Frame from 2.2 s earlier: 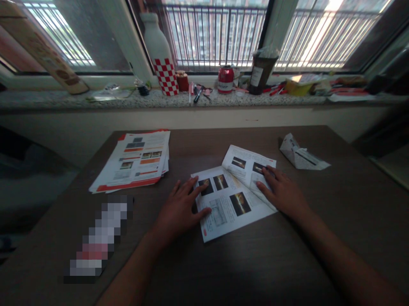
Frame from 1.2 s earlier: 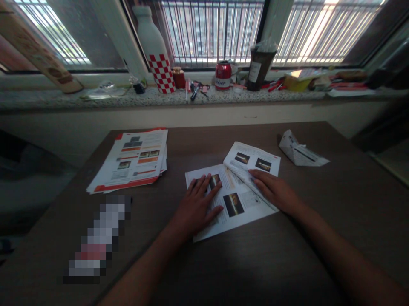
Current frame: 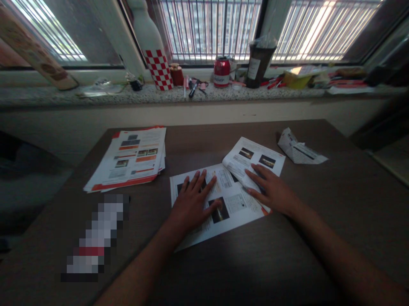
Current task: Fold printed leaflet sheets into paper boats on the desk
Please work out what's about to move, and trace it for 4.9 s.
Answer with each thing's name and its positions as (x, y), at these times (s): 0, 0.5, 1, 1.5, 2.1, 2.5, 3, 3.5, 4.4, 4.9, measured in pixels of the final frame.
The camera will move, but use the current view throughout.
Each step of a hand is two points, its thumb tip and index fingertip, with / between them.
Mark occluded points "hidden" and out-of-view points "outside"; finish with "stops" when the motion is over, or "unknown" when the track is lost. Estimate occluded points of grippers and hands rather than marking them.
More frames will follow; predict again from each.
printed leaflet sheet with orange border: (213, 202) (204, 204) (197, 207) (197, 202) (198, 196) (196, 196) (195, 192) (157, 167) (135, 158) (136, 158)
printed leaflet sheet with orange border: (252, 170) (254, 169) (258, 168) (261, 170) (258, 178) (257, 179) (255, 180) (254, 182) (252, 186) (251, 186)
left hand: (219, 202)/(216, 179) (208, 206)/(207, 181) (201, 207)/(197, 183) (192, 190)/(191, 178) (189, 188)/(179, 168) (188, 188)/(171, 173) (185, 184)/(177, 171) (146, 164)/(136, 156) (166, 162)/(161, 153) (232, 200)/(237, 182)
right hand: (248, 191)/(244, 172) (252, 188)/(250, 169) (255, 184)/(254, 166) (261, 180)/(258, 170) (262, 185)/(256, 178) (261, 187)/(254, 179) (260, 190)/(252, 180) (259, 191)/(251, 182) (257, 196)/(248, 185) (254, 193)/(246, 182)

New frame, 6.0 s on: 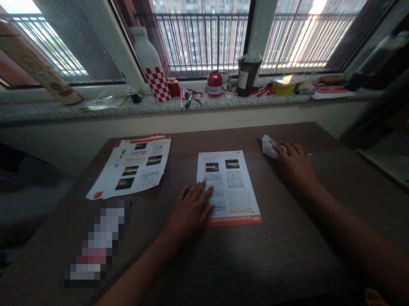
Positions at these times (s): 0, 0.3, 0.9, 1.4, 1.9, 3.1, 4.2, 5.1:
printed leaflet sheet with orange border: (226, 184) (224, 184) (221, 185) (221, 185) (222, 183) (222, 187) (224, 195) (225, 196)
left hand: (211, 206)/(213, 188) (209, 206)/(211, 189) (206, 237)/(207, 209) (195, 230)/(209, 208) (196, 212)/(207, 202) (204, 190)/(204, 189) (202, 191)/(205, 179) (201, 186)/(204, 180)
right hand: (277, 158)/(273, 147) (253, 204)/(242, 186) (249, 209)/(239, 194) (251, 202)/(241, 193) (252, 202)/(241, 194) (246, 179)/(246, 181) (241, 181)/(235, 172) (240, 178)/(240, 176)

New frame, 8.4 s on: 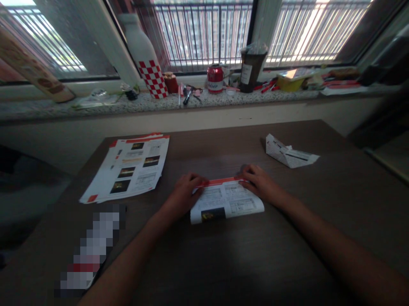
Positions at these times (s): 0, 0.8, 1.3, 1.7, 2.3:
left hand: (201, 188)/(208, 183) (200, 189)/(209, 186) (213, 198)/(214, 190) (221, 204)/(220, 188) (221, 206)/(221, 188)

